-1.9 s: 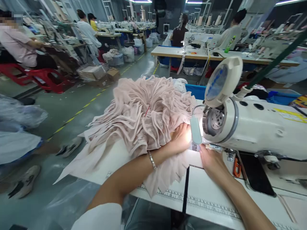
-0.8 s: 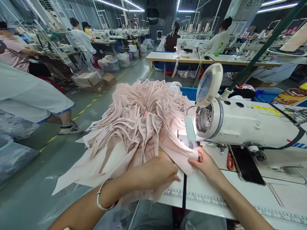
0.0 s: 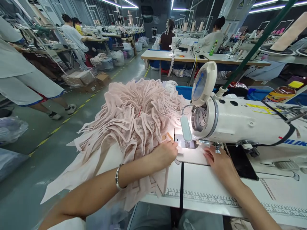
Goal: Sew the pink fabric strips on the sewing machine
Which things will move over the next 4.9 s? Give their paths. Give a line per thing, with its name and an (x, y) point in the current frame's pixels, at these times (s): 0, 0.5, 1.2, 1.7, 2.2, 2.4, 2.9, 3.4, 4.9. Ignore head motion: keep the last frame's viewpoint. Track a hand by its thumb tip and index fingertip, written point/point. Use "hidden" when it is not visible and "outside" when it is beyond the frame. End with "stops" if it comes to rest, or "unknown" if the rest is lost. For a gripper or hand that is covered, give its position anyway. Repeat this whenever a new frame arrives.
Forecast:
left hand: (171, 150)/(170, 155) (172, 148)/(174, 151) (180, 153)/(183, 153) (179, 155)/(180, 159) (178, 150)/(188, 147) (182, 157)/(193, 156) (184, 157)/(189, 157) (181, 152)/(182, 156) (187, 153)/(190, 152)
right hand: (206, 152)/(205, 150) (203, 153)/(201, 153) (202, 154)/(201, 154) (204, 151)/(200, 149) (195, 151)/(194, 154) (197, 153)/(194, 154) (193, 156)/(191, 154) (195, 153)/(190, 148) (198, 150)/(189, 147)

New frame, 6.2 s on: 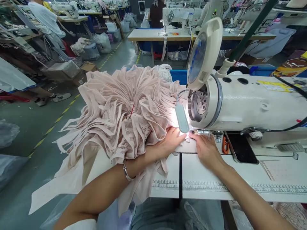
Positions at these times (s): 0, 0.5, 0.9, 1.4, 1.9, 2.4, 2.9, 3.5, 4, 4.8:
left hand: (182, 136)/(183, 137) (183, 141)/(180, 147) (183, 143)/(185, 143) (178, 141)/(182, 143) (176, 141)/(183, 144) (179, 138)/(182, 140) (176, 142)/(178, 146) (170, 133)/(173, 135) unknown
right hand: (199, 141)/(189, 136) (191, 142)/(190, 146) (194, 141)/(190, 143) (198, 144)/(188, 144) (198, 145)/(188, 143) (197, 141)/(187, 138) (199, 142)/(186, 135) (199, 138)/(188, 132) (202, 143)/(188, 134) (200, 141)/(187, 132)

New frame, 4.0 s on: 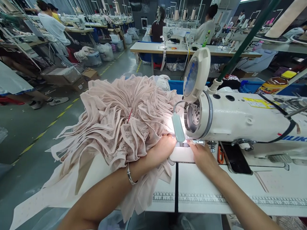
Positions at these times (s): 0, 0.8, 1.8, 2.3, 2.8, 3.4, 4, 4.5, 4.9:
pink fabric strip: (181, 152) (184, 152) (183, 152) (175, 146) (178, 148) (178, 148) (185, 153) stops
right hand: (198, 152)/(184, 143) (196, 151)/(183, 141) (191, 148)/(184, 143) unknown

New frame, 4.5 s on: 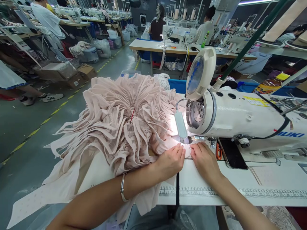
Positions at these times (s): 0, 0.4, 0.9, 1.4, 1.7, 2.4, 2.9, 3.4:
left hand: (180, 154)/(185, 149) (178, 151)/(182, 148) (182, 157)/(186, 149) (182, 155)/(186, 147) (178, 150)/(179, 153) (183, 153)/(188, 147) (182, 151)/(187, 145) (181, 150)/(186, 145)
right hand: (195, 149)/(192, 149) (190, 145)/(190, 146) (191, 148)/(190, 150) (189, 154)/(186, 146) (191, 148)/(185, 143) (196, 148)/(183, 140) (195, 147)/(184, 142) (195, 147)/(183, 143)

